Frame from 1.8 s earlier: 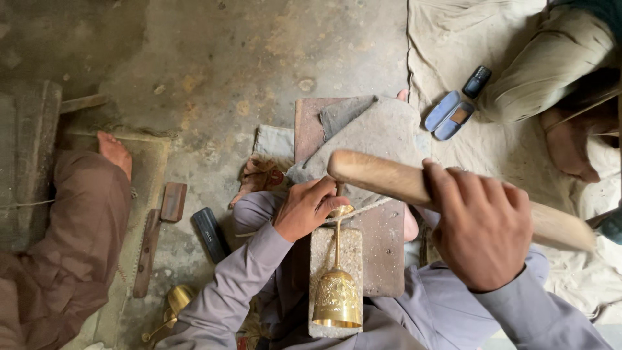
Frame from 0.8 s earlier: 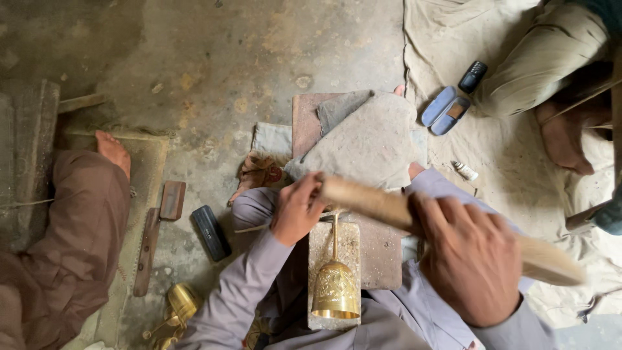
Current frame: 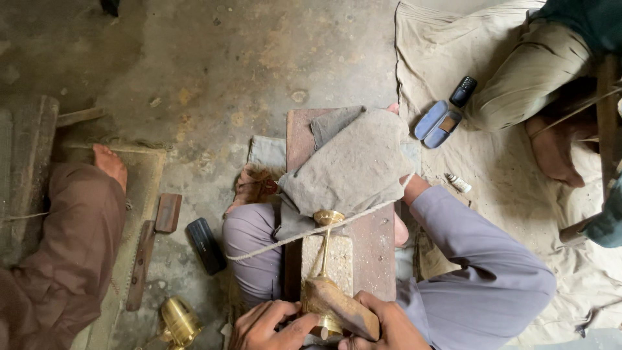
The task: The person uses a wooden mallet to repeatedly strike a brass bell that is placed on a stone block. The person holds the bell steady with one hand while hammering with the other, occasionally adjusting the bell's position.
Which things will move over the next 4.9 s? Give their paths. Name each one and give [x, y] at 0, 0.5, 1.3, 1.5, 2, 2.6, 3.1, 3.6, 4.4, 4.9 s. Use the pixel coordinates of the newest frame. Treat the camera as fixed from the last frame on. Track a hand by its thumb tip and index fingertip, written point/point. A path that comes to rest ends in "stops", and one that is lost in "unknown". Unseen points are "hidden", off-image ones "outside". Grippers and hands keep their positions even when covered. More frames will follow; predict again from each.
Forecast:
wooden mallet stick: [346, 311] [417, 270] [453, 213] [446, 218] [440, 234] [445, 240] [443, 234] [446, 233] [454, 236] [462, 219]
small metal chisel: [321, 332] [289, 208] [358, 193] [359, 193] [358, 196] [365, 196] [365, 195] [363, 196] [358, 195] [336, 187]
left hand: [302, 322]/[312, 311] [303, 222]/[299, 204] [353, 208]/[357, 188] [352, 209]/[357, 188] [353, 209]/[358, 188] [356, 213]/[363, 191] [354, 212]/[357, 193] [354, 211]/[359, 192] [355, 209]/[357, 191] [342, 202]/[335, 181]
right hand: [341, 343]/[344, 309] [393, 292]/[411, 254] [434, 238]/[448, 206] [436, 239]/[449, 207] [435, 240]/[445, 212] [439, 250]/[452, 224] [433, 243]/[445, 219] [440, 240]/[454, 214] [438, 241]/[452, 215] [457, 236]/[467, 200]

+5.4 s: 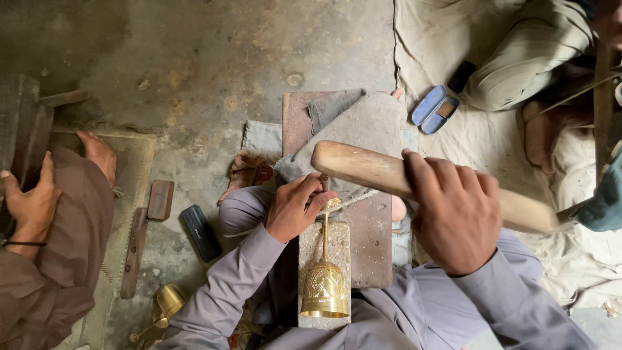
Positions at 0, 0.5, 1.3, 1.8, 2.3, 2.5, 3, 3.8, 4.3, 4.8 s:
wooden mallet stick: [433, 186] [442, 199] [420, 181] [419, 171] [403, 172] [395, 180] [416, 190] [402, 259] [402, 259] [424, 265]
small metal chisel: [324, 182] [321, 182] [326, 186] [326, 185] [320, 185] [316, 185] [314, 186] [293, 291] [291, 291] [318, 177]
left hand: [334, 196]/[321, 183] [334, 195]/[322, 181] [332, 201]/[328, 184] [331, 200]/[323, 182] [329, 199]/[321, 182] [325, 198]/[318, 187] [324, 197]/[314, 191] [303, 310]/[296, 288] [294, 302]/[297, 289] [329, 192]/[323, 173]
right hand: [410, 190]/[410, 152] [412, 193]/[412, 159] [428, 195]/[428, 154] [424, 191]/[428, 147] [405, 191]/[411, 144] [397, 191]/[397, 147] [390, 190]/[378, 146] [342, 314]/[355, 253] [389, 290]/[398, 246] [412, 267]/[432, 246]

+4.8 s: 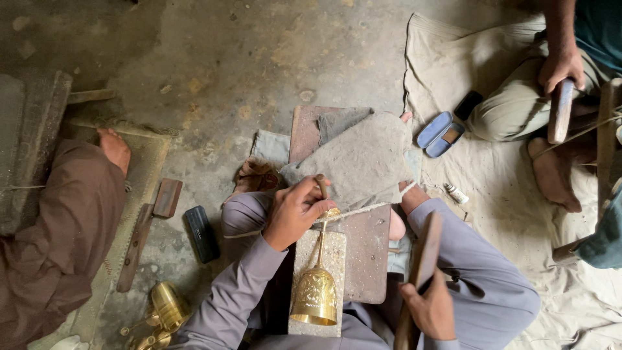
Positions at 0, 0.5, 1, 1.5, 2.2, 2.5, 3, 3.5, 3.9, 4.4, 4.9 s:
wooden mallet stick: [418, 282] [425, 188] [434, 201] [440, 204] [428, 203] [434, 207] [433, 204] [438, 209] [379, 249] [338, 300] [395, 250]
small metal chisel: [322, 187] [332, 189] [334, 193] [335, 189] [339, 192] [337, 196] [336, 196] [334, 193] [291, 203] [294, 309] [311, 197]
left hand: [332, 201]/[327, 183] [338, 203]/[330, 185] [339, 201]/[330, 190] [340, 206]/[336, 185] [343, 209]/[339, 191] [342, 209]/[339, 190] [341, 207]/[337, 191] [339, 207]/[336, 186] [312, 215]/[307, 210] [302, 316]/[297, 298] [328, 202]/[325, 191]
right hand: [405, 284]/[427, 265] [431, 207]/[434, 169] [424, 205]/[426, 173] [453, 216]/[446, 180] [438, 211]/[436, 185] [442, 216]/[436, 181] [440, 208]/[435, 177] [443, 207]/[437, 177] [389, 278]/[396, 243] [346, 332]/[350, 309] [382, 273]/[396, 238]

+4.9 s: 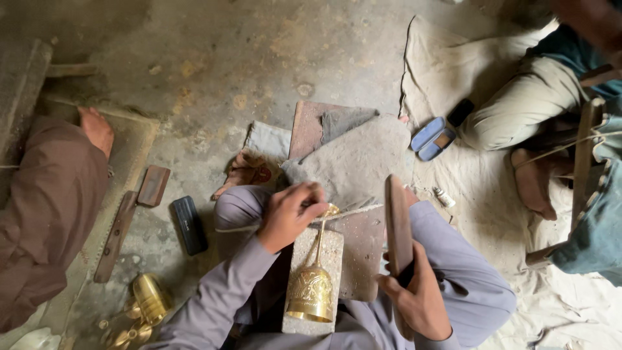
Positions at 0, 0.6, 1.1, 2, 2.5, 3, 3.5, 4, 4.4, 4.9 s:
wooden mallet stick: [400, 255] [454, 222] [458, 225] [456, 239] [441, 243] [444, 229] [443, 216] [455, 230] [444, 203] [447, 205]
small metal chisel: [313, 197] [358, 197] [359, 197] [361, 203] [361, 202] [355, 198] [353, 196] [348, 194] [348, 192] [330, 187]
left hand: [329, 203]/[327, 192] [352, 211]/[357, 190] [354, 210]/[360, 192] [352, 217]/[371, 198] [349, 212]/[360, 196] [348, 210]/[356, 193] [349, 210]/[355, 189] [351, 207]/[349, 191] [348, 207]/[347, 188] [339, 202]/[329, 192]
right hand: [381, 276]/[394, 241] [432, 249]/[457, 211] [438, 258]/[456, 218] [432, 262]/[456, 233] [440, 257]/[451, 219] [441, 240]/[452, 210] [445, 230]/[451, 201] [450, 231]/[452, 194] [449, 230]/[452, 186] [455, 218]/[451, 179]

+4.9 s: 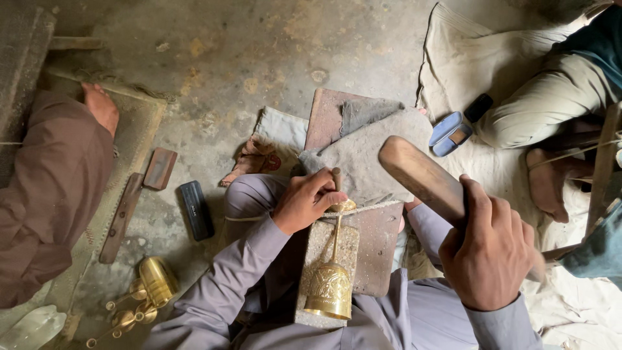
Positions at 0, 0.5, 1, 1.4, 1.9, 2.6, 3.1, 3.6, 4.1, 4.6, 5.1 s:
wooden mallet stick: [461, 206] [474, 194] [467, 195] [453, 197] [443, 191] [418, 176] [408, 175] [393, 244] [351, 299] [426, 265] [434, 255]
small metal chisel: [336, 180] [338, 186] [334, 187] [336, 184] [338, 189] [332, 184] [328, 188] [301, 256] [315, 222] [330, 185] [381, 200]
engraved brass bell with stem: [330, 279] [330, 279] [330, 279] [330, 279] [330, 279] [330, 279] [330, 279] [330, 279] [316, 272] stops
left hand: [345, 196]/[335, 185] [348, 195]/[334, 191] [346, 198]/[330, 194] [345, 201]/[337, 190] [346, 203]/[337, 189] [339, 199]/[334, 188] [337, 197]/[330, 192] [307, 272]/[302, 264] [325, 331]/[321, 300] [339, 204]/[333, 190] [362, 208]/[382, 200]
right hand: [468, 220]/[467, 179] [451, 191]/[438, 152] [431, 191]/[433, 158] [468, 213]/[465, 169] [454, 202]/[450, 162] [433, 183]/[428, 144] [417, 175]/[411, 139] [367, 275]/[392, 249] [349, 331]/[342, 288] [403, 277]/[425, 246] [415, 274]/[436, 248]

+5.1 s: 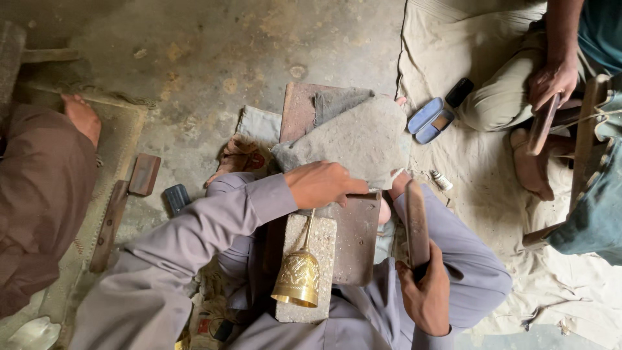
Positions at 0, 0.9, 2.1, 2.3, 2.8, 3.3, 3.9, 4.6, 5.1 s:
wooden mallet stick: [419, 243] [414, 253] [440, 206] [437, 205] [437, 205] [430, 232] [422, 211] [429, 224] [436, 220]
small metal chisel: [362, 191] [362, 193] [343, 182] [344, 182] [344, 181] [346, 185] [346, 183] [340, 182] [339, 181]
left hand: [344, 199]/[363, 190] [346, 195]/[359, 187] [342, 197]/[343, 175] [343, 196]/[342, 177] [342, 195]/[343, 178] [342, 199]/[349, 180] [338, 198]/[344, 182] [337, 195]/[344, 176] [338, 196]/[333, 178]
right hand: [400, 263]/[421, 235] [411, 263]/[436, 237] [439, 232]/[446, 190] [434, 228]/[449, 191] [433, 231]/[450, 188] [433, 254]/[444, 211] [423, 237]/[445, 200] [428, 228]/[425, 189] [427, 223]/[432, 188]

